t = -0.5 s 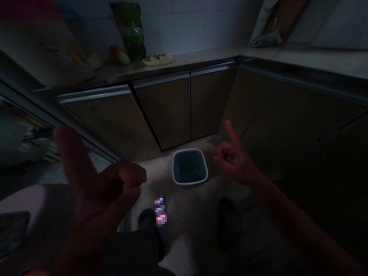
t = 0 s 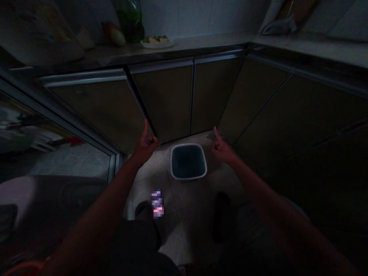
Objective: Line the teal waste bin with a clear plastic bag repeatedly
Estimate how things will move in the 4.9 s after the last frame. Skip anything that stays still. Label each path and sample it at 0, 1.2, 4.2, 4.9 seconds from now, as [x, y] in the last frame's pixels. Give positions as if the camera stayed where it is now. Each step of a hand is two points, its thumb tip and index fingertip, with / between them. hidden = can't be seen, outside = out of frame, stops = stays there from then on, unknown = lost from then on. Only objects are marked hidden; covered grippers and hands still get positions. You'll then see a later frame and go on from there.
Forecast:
white hinged rim of teal bin: [189, 161] [189, 161] [184, 131] [184, 131]
left hand: [162, 144]/[146, 121] [180, 201]/[184, 188] [162, 171]/[161, 162] [153, 174]/[152, 160]
right hand: [211, 150]/[214, 128] [200, 180]/[198, 179] [214, 166]/[213, 160] [226, 167]/[226, 149]

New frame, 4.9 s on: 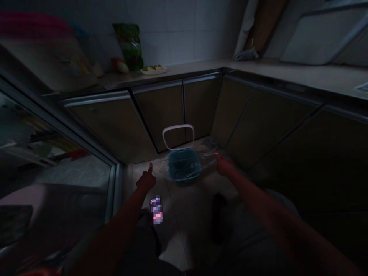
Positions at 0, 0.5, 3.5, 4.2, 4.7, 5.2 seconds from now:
clear plastic bag: [187, 163] [181, 165] [186, 185] [184, 185] [182, 192] [185, 186]
white hinged rim of teal bin: [178, 137] [178, 137] [178, 137] [180, 140] [184, 164] [184, 164]
left hand: [152, 177]/[151, 165] [137, 177]/[138, 164] [156, 172]/[160, 169] [158, 172]/[161, 168] [169, 171]/[170, 171] [176, 165]/[169, 172]
right hand: [216, 166]/[215, 151] [225, 163]/[224, 144] [211, 163]/[212, 165] [196, 136]/[193, 133] [203, 181]/[202, 185] [196, 171]/[202, 175]

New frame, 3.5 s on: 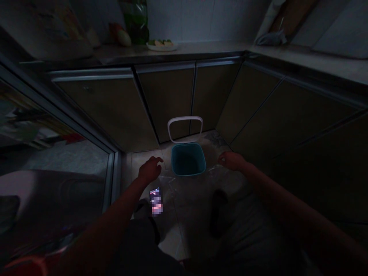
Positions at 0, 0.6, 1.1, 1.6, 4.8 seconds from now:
clear plastic bag: [190, 181] [187, 181] [186, 189] [189, 183] [190, 184]
white hinged rim of teal bin: [185, 130] [186, 133] [189, 159] [189, 159] [189, 133]
left hand: [159, 166]/[162, 162] [160, 166]/[163, 161] [173, 166]/[173, 166] [181, 160]/[173, 167] [157, 175]/[163, 172]
right hand: [218, 160]/[219, 162] [203, 130]/[201, 126] [209, 178]/[207, 183] [202, 168]/[208, 173] [199, 130]/[196, 131]

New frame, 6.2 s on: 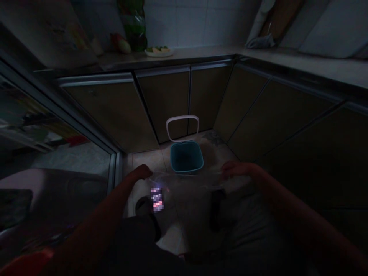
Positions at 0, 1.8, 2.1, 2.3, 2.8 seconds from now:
clear plastic bag: [187, 192] [189, 173] [187, 156] [186, 150] [187, 153]
right hand: [222, 178]/[225, 179] [231, 141]/[228, 140] unknown

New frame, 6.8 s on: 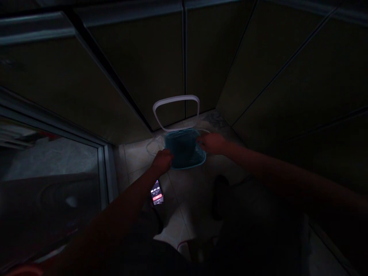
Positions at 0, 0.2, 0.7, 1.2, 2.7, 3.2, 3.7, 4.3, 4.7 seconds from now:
left hand: [170, 161]/[172, 160] [169, 160]/[170, 159] [168, 160]/[169, 156] [164, 161]/[165, 157] [164, 171]/[165, 173] [164, 171]/[165, 172] [164, 157]/[162, 158] [158, 143]/[158, 144] [159, 136]/[160, 138]
right hand: [201, 144]/[198, 143] [202, 162]/[197, 160] [206, 160]/[200, 161] [207, 156]/[202, 157] [209, 158]/[209, 159] [208, 158]/[208, 159] [206, 148]/[206, 152] [203, 142]/[203, 143] [206, 132]/[206, 135]

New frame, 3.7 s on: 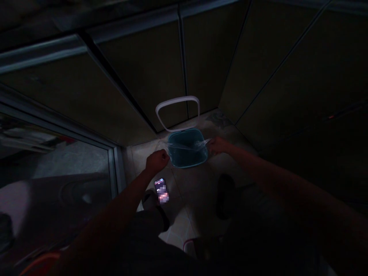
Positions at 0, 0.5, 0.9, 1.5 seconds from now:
left hand: [167, 156]/[166, 157] [162, 143]/[162, 145] [163, 137]/[164, 138] [165, 142]/[166, 138]
right hand: [208, 147]/[208, 151] [205, 141]/[206, 142] [208, 131]/[208, 135] [197, 141]/[190, 134]

